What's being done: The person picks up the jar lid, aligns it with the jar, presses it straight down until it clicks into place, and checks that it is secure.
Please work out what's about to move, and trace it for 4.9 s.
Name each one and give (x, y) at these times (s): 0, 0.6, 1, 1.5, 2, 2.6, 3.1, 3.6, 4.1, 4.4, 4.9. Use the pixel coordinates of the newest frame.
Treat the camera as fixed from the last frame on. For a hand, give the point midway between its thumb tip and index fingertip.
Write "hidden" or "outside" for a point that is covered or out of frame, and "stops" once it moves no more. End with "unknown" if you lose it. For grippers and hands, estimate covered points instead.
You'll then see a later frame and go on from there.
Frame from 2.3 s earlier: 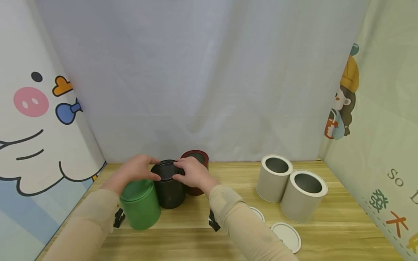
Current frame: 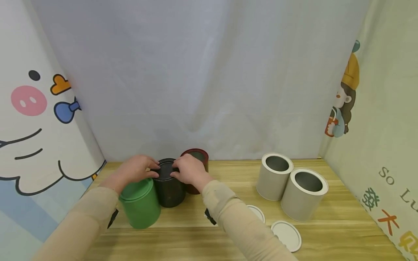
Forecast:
left hand: (160, 171) (160, 171) (160, 171) (159, 171) (163, 171) (186, 176) (202, 188) (214, 196) (215, 201) (215, 204) (216, 207)
right hand: (172, 169) (171, 168) (172, 168) (173, 169) (180, 174) (199, 185) (216, 191) (223, 198) (224, 203) (224, 205) (223, 207)

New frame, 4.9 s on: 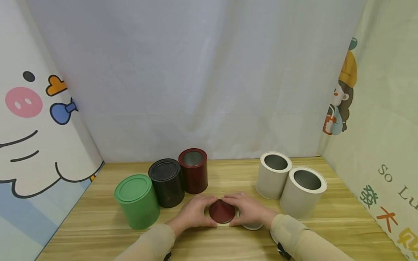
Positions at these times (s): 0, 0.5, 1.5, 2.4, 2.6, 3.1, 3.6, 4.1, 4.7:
dark red round lid: (222, 211) (222, 211) (222, 212) (221, 211) (219, 206) (214, 197) (210, 186) (205, 175) (200, 161)
left hand: (215, 206) (214, 206) (215, 207) (212, 204) (210, 200) (206, 190) (202, 180) (200, 171) (195, 160)
right hand: (222, 206) (222, 206) (222, 206) (221, 204) (219, 201) (216, 192) (213, 181) (209, 172) (204, 160)

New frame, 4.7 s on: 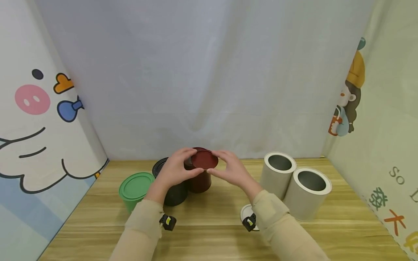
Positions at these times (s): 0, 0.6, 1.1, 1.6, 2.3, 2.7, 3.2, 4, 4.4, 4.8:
dark red round lid: (204, 160) (200, 156) (198, 154) stops
left hand: (198, 159) (195, 155) (193, 154) (193, 156) (192, 155) stops
right hand: (207, 159) (203, 154) (202, 153) (201, 154) stops

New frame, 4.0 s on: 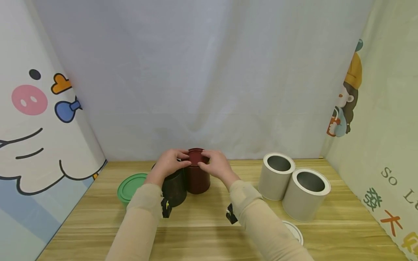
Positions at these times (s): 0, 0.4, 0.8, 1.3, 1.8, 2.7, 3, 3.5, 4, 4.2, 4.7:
right hand: (198, 156) (198, 156) (198, 156) (198, 156) (198, 156) (198, 156) (198, 156) (198, 156) (199, 157) (200, 159) (209, 163)

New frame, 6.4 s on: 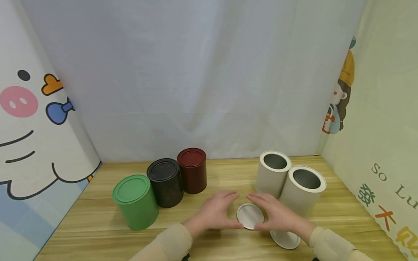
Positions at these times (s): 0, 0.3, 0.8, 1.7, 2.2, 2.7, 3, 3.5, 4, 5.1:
small white round lid: (250, 216) (250, 216) (250, 216) (250, 216) (250, 217) (251, 216) (252, 211) (252, 199) (257, 184) (271, 163)
left hand: (237, 204) (241, 209) (243, 213) (239, 217) (237, 218) (238, 217) (242, 207) (240, 196) (242, 180) (255, 162)
right hand: (246, 206) (248, 209) (250, 211) (248, 211) (247, 212) (249, 212) (250, 207) (251, 196) (255, 182) (267, 163)

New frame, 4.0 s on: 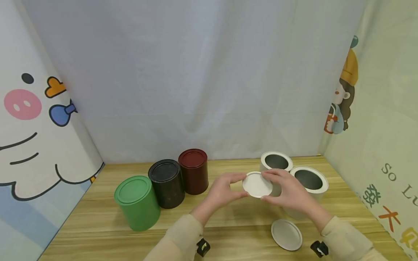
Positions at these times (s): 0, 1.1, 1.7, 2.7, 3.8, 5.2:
small white round lid: (257, 185) (272, 163) (274, 161) stops
left hand: (243, 181) (257, 163) (258, 160) (261, 163) (264, 169) (263, 170)
right hand: (256, 182) (269, 164) (270, 160) (272, 164) (269, 159) (270, 159)

